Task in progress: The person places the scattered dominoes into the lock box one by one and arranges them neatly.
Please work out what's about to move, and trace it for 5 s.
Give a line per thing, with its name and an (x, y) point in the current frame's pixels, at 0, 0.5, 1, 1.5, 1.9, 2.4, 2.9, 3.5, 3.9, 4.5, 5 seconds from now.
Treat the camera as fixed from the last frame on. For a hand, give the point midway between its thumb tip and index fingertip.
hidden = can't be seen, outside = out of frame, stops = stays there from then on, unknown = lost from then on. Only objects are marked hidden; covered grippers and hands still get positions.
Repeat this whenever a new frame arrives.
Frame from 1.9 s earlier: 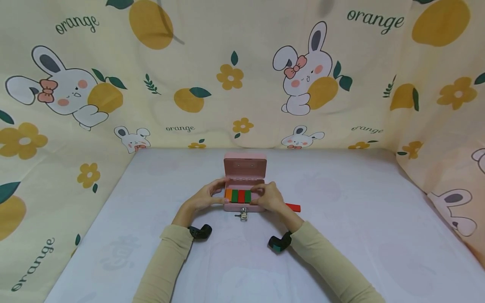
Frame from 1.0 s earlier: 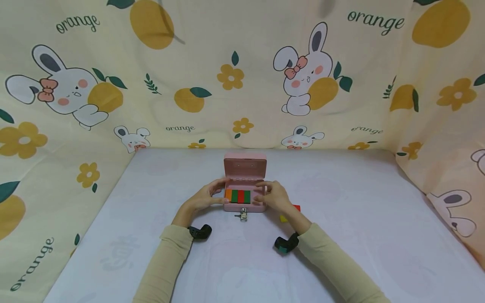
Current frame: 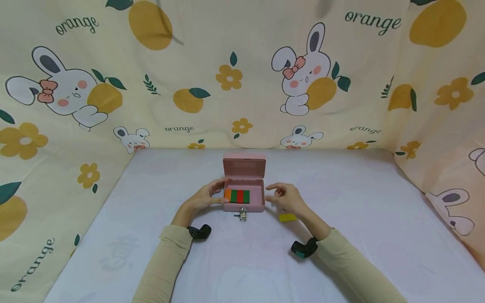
right hand: (270, 194) (275, 196) (282, 200) (287, 207) (290, 212) (295, 217) (297, 218) (297, 222) (296, 221) (294, 218) (292, 218)

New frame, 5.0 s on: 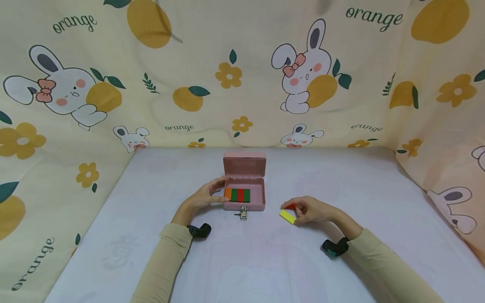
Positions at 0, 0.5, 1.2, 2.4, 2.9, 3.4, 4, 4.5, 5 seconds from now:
yellow domino: (288, 216) (288, 217) (286, 213) (278, 194) (276, 191) (273, 188) (267, 188) (262, 187) (257, 189)
right hand: (293, 216) (293, 217) (291, 213) (284, 195) (282, 191) (278, 190) (272, 189) (267, 188) (262, 191)

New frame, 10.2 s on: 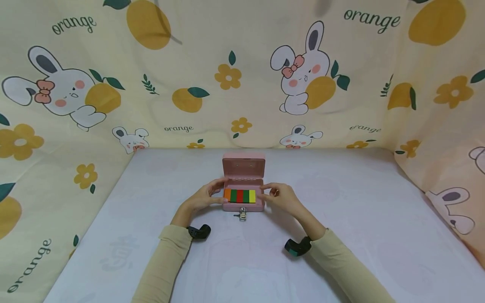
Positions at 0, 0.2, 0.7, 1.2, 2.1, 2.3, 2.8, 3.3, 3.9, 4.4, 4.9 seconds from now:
right hand: (265, 193) (267, 193) (274, 193) (281, 194) (291, 201) (293, 205) (296, 207) (299, 205) (297, 205) (292, 206) (293, 207)

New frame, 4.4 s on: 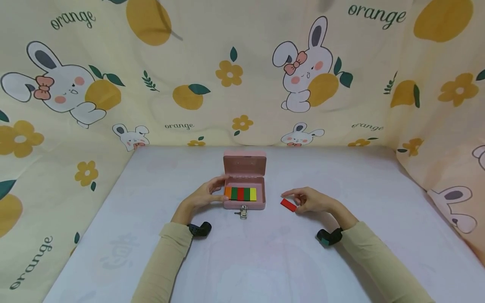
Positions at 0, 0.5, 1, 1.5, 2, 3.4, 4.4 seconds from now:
red domino: (289, 205) (289, 205) (289, 205) (289, 204) (290, 204) (288, 202) (283, 197)

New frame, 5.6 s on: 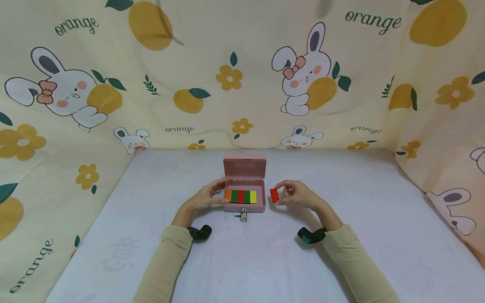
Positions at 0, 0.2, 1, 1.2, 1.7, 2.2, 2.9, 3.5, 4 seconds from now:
red domino: (274, 195) (273, 194) (267, 192) (266, 192) (263, 192) (261, 192) (259, 194) stops
right hand: (281, 196) (279, 196) (273, 194) (272, 194) (270, 193) (266, 194) (264, 194) stops

